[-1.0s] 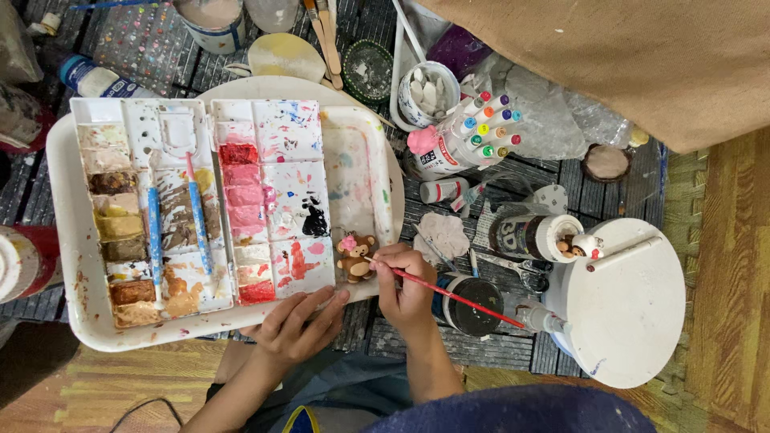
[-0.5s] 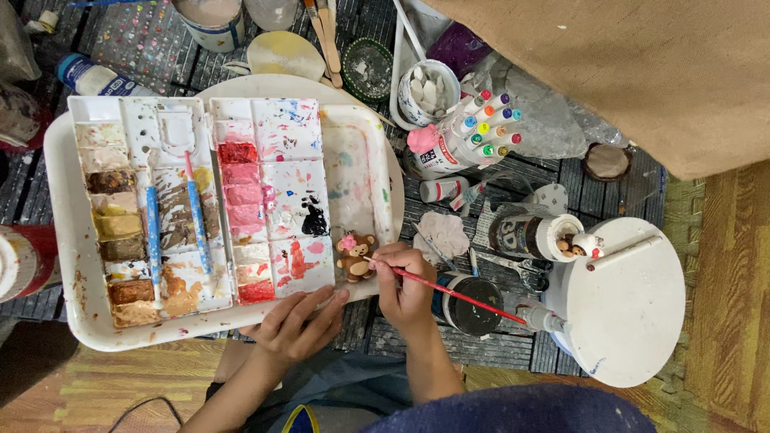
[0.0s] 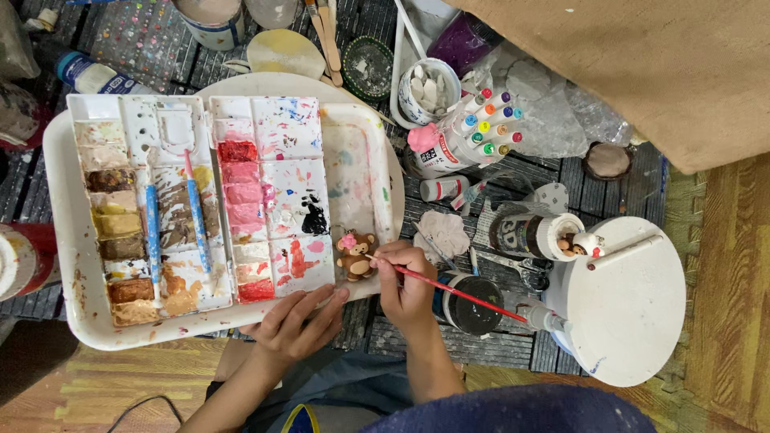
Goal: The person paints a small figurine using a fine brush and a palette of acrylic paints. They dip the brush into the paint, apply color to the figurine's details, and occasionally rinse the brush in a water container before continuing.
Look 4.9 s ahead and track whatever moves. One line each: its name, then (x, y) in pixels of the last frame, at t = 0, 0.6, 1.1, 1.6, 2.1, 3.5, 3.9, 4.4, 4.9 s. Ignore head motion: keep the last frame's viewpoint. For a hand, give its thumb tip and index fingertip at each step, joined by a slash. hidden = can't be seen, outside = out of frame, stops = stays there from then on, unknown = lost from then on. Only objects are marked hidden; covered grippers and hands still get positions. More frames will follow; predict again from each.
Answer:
red fine paintbrush: (448, 289) (447, 288) (448, 286) (478, 306) (442, 330) (425, 321) (420, 318) stops
left hand: (334, 304)/(340, 288) (334, 303)/(341, 289) (335, 304)/(341, 288) (331, 301)/(337, 289) (320, 311)/(321, 298) (349, 315)/(346, 308) (347, 312)/(347, 308) (348, 313)/(348, 311) (345, 324)/(344, 326)
right hand: (382, 257)/(387, 258) (379, 257)/(386, 258) (382, 257)/(388, 258) (431, 270)/(433, 267) (409, 286)/(413, 283) (430, 274)/(424, 258) (427, 272)/(422, 253) (426, 264)/(420, 249) (419, 268)/(423, 252)

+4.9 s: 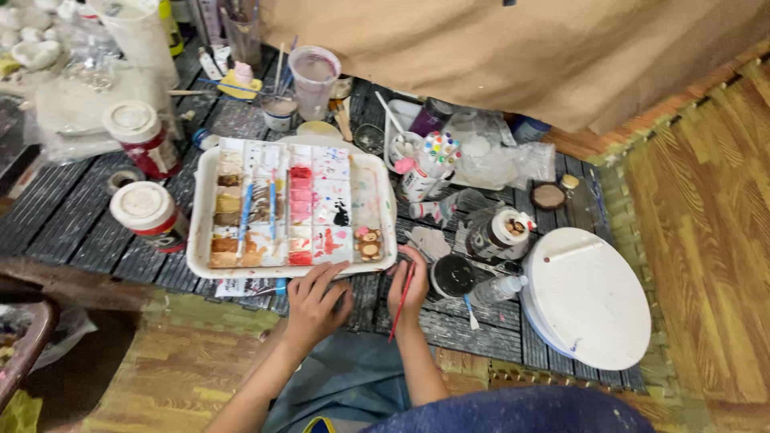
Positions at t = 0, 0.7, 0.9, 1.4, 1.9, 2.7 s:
left hand: (346, 290)/(345, 287) (340, 292)/(340, 287) (351, 302)/(354, 286) (321, 300)/(318, 288) (258, 298)/(237, 273) (242, 268)/(194, 267)
right hand: (402, 262)/(404, 249) (407, 262)/(410, 248) (404, 261)/(406, 247) (401, 260)/(404, 247) (382, 265)/(396, 248) (368, 281)/(387, 269)

